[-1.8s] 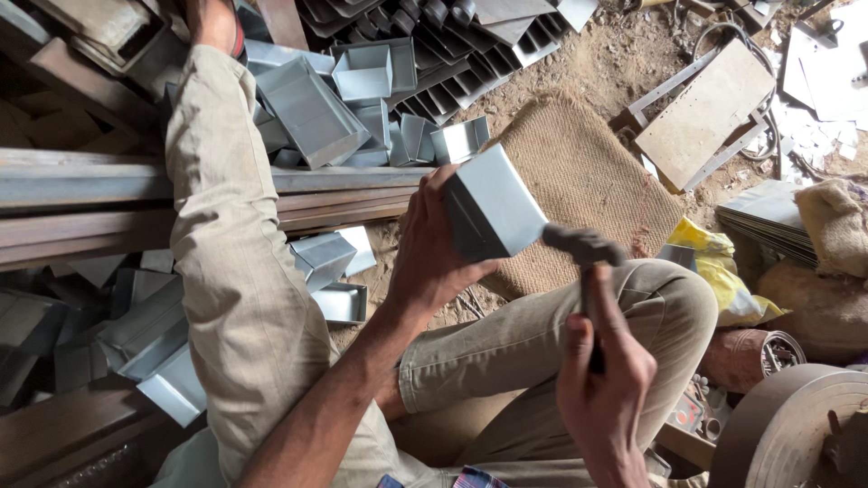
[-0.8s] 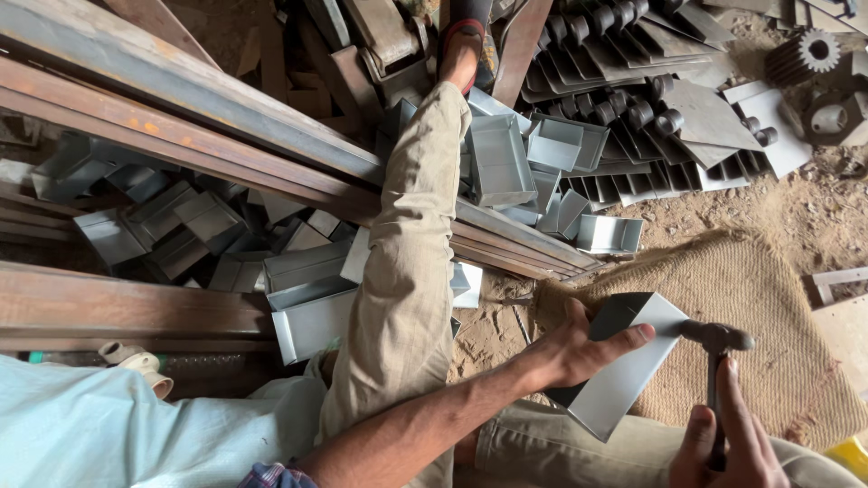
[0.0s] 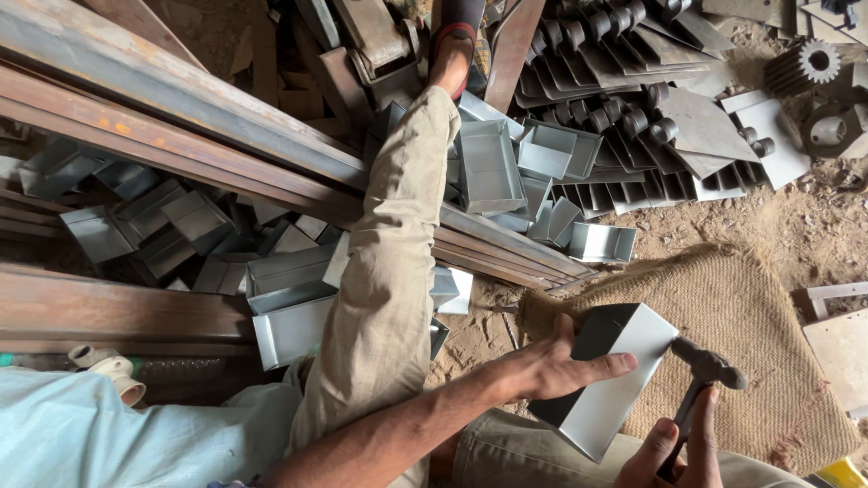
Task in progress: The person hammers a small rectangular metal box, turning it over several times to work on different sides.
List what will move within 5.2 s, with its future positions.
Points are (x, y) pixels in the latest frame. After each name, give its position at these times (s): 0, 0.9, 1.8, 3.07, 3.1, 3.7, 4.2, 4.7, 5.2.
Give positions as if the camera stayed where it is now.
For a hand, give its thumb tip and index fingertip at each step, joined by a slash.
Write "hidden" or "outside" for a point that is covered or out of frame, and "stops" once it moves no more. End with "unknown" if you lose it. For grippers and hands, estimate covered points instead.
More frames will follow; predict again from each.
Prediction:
small rectangular sheet-metal box: (608, 378) (616, 382) (620, 384) (614, 380) (614, 379) (613, 367) (590, 349) (620, 377) (626, 378)
ball-peen hammer: (697, 397) (702, 400) (705, 403) (700, 398) (700, 397) (768, 397) (772, 368) (758, 375) (758, 381)
left hand: (574, 334)/(628, 359) (626, 371)/(583, 309) (631, 370)/(572, 308) (627, 367)/(567, 307) (626, 367)/(567, 307) (627, 359)/(576, 303) (592, 346)/(590, 298) (632, 364)/(572, 301) (636, 363)/(574, 303)
right hand: (675, 418)/(715, 391) (683, 427)/(725, 401) (687, 428)/(728, 401) (683, 421)/(723, 395) (682, 420)/(722, 394) (751, 445)/(794, 400) (754, 413)/(795, 361) (753, 408)/(786, 379) (755, 409)/(789, 385)

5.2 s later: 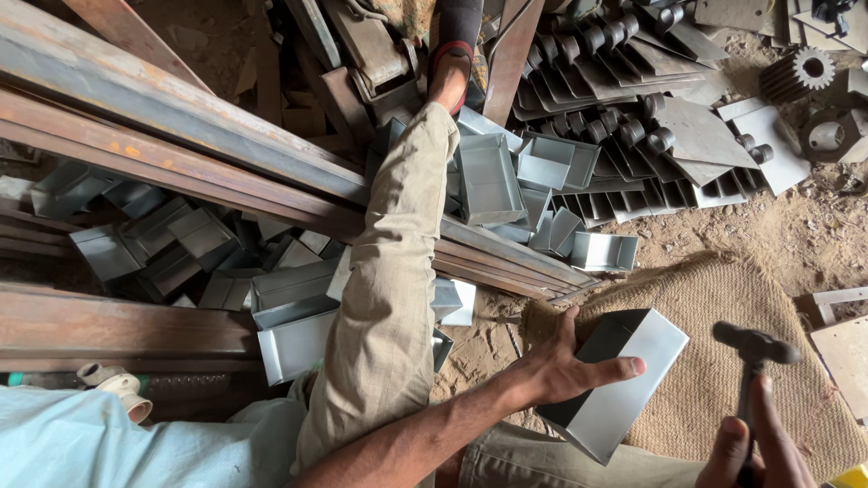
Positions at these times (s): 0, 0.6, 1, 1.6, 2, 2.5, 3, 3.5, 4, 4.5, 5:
small rectangular sheet-metal box: (617, 382) (613, 383) (614, 377) (609, 372) (611, 372) (611, 376) (616, 372) (594, 356) (596, 358) (599, 359) (603, 358)
ball-peen hammer: (749, 382) (730, 377) (717, 371) (714, 380) (724, 375) (709, 377) (711, 380) (782, 362) (773, 358) (730, 340) (723, 348)
left hand: (625, 367)/(566, 308) (623, 367)/(564, 309) (628, 365)/(568, 306) (624, 358)/(568, 304) (626, 358)/(569, 304) (633, 360)/(571, 303) (627, 361)/(587, 307) (604, 359)/(553, 296) (615, 356)/(559, 294) stops
right hand: (747, 410)/(780, 385) (725, 407)/(755, 376) (709, 410)/(735, 369) (702, 418)/(726, 368) (717, 414)/(735, 376) (703, 419)/(722, 369) (706, 416)/(726, 367) (758, 420)/(779, 368) (748, 397)/(764, 350) (718, 380)/(757, 334) (727, 399)/(768, 352)

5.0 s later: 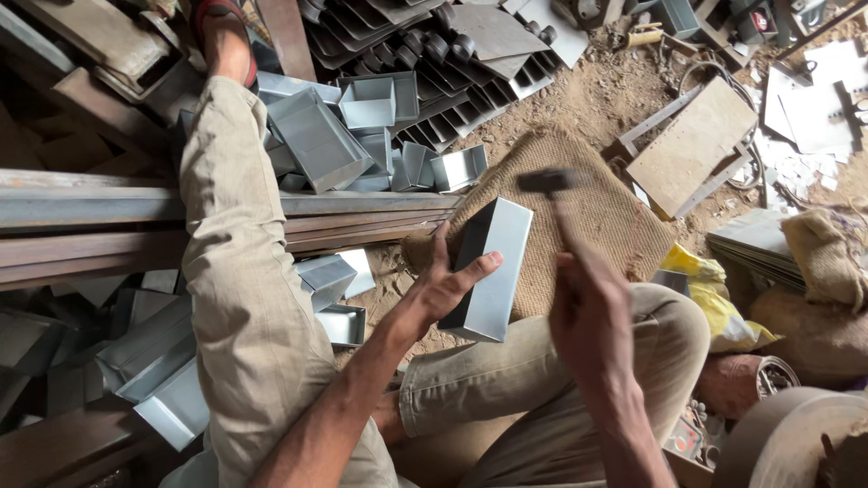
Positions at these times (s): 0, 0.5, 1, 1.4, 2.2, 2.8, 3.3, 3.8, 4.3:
small rectangular sheet-metal box: (488, 268) (494, 219) (497, 218) (498, 213) (524, 216) (503, 210) (509, 214) stops
ball-peen hammer: (557, 214) (640, 277) (593, 271) (633, 289) (712, 283) (779, 277) (706, 288) (716, 299) (567, 217)
left hand: (492, 264)/(435, 228) (511, 280)/(466, 200) (506, 272)/(463, 193) (506, 273)/(459, 191) (524, 283)/(468, 191) (504, 276)/(455, 188) (511, 274)/(461, 187) stops
right hand: (576, 255)/(586, 201) (645, 318)/(663, 263) (621, 321)/(631, 267) (644, 319)/(661, 268) (558, 262)/(561, 211) (633, 310)/(636, 267) (666, 319)/(698, 281) (618, 300)/(625, 269) (563, 274)/(568, 221)

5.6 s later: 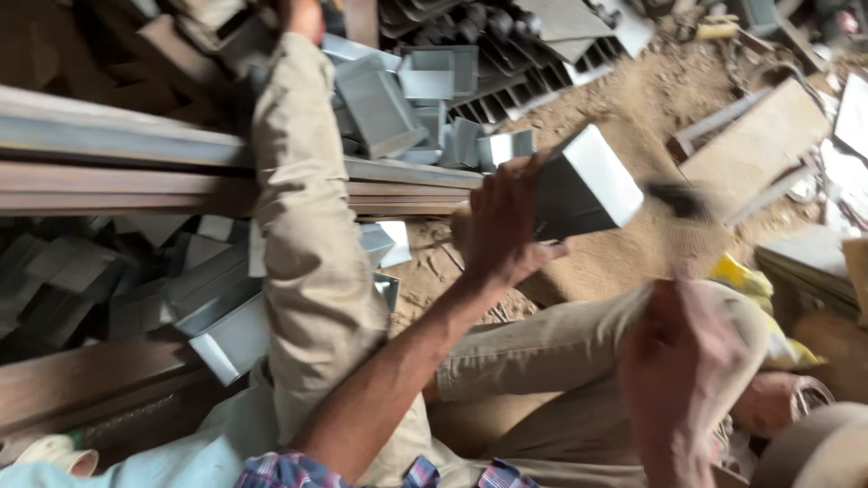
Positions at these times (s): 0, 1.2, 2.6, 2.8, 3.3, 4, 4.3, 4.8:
small rectangular sheet-metal box: (587, 183) (532, 189) (566, 190) (566, 194) (566, 205) stops
ball-peen hammer: (678, 237) (659, 300) (647, 222) (645, 229) (632, 240) (691, 282) (626, 248) (635, 238)
left hand: (569, 257)/(533, 154) (543, 212)/(503, 174) (578, 278)/(519, 168) (580, 273)/(516, 164) (599, 237)/(561, 206) (606, 209)/(559, 169) (600, 220)/(567, 182) (613, 213)/(586, 212)
right hand: (668, 299)/(668, 274) (633, 313)/(651, 282) (582, 240)/(621, 206) (595, 238)/(626, 216) (599, 249)/(615, 225) (668, 295)/(681, 272) (599, 256)/(589, 243) (608, 240)/(599, 249)

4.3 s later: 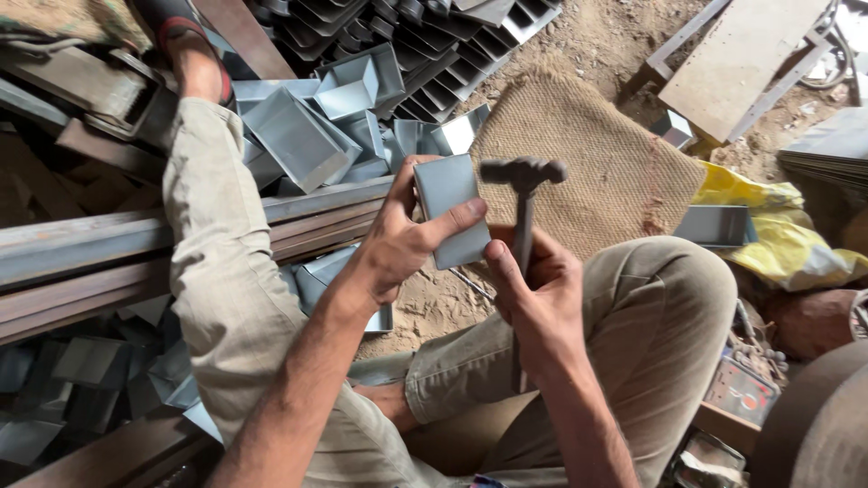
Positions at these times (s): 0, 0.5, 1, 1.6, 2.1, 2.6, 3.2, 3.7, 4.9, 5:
small rectangular sheet-metal box: (452, 211) (468, 201) (500, 187) (493, 188) (491, 182) (452, 201) (436, 201) (431, 212) (480, 185) (479, 185)
ball-peen hammer: (523, 230) (526, 218) (539, 230) (531, 223) (563, 223) (543, 283) (516, 271) (575, 296) (582, 291) (584, 269)
left hand: (477, 213)/(452, 172) (499, 197)/(495, 192) (515, 180)/(502, 160) (512, 199)/(461, 159) (521, 192)/(504, 169) (483, 207)/(433, 160) (466, 205)/(420, 162) (472, 286)/(409, 160) (505, 245)/(441, 155) (499, 253)/(436, 140)
right hand: (493, 249)/(487, 234) (501, 228)/(496, 239) (518, 230)/(516, 247) (504, 233)/(510, 240) (578, 252)/(550, 236) (540, 301)/(555, 255) (538, 302)/(546, 263) (566, 317)/(571, 281) (572, 304)/(561, 291) (559, 282)/(556, 281)

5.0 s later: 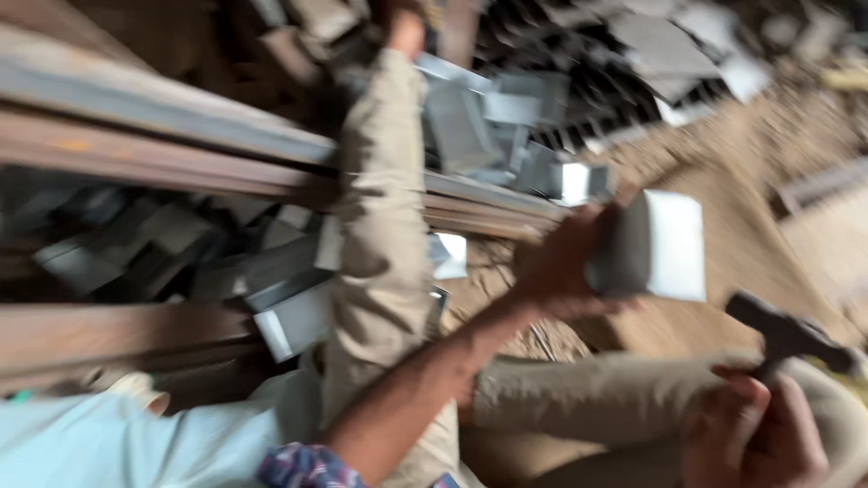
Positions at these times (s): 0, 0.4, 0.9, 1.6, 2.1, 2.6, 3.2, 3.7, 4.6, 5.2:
small rectangular sheet-metal box: (651, 245) (635, 251) (586, 252) (575, 252) (569, 292) (569, 303) (562, 295) (559, 303) (598, 228) (609, 220)
ball-peen hammer: (769, 371) (731, 309) (682, 303) (635, 300) (673, 277) (770, 268) (673, 258) (749, 295) (714, 349) (718, 292)
left hand: (638, 315)/(626, 188) (630, 325)/(611, 192) (615, 284)/(581, 201) (599, 248)/(560, 203) (592, 277)/(578, 262) (591, 288)/(539, 283) (588, 282)/(546, 309) (567, 299)/(556, 297) (605, 307)/(594, 207) (610, 295)/(579, 176)
right hand: (739, 371)/(720, 368) (688, 296)/(704, 309) (693, 292)/(671, 295) (650, 286)/(627, 288) (669, 283)/(654, 282) (754, 286)/(728, 268) (679, 272)/(672, 283) (749, 314)/(727, 318) (707, 328)/(724, 290) (744, 332)/(763, 275)

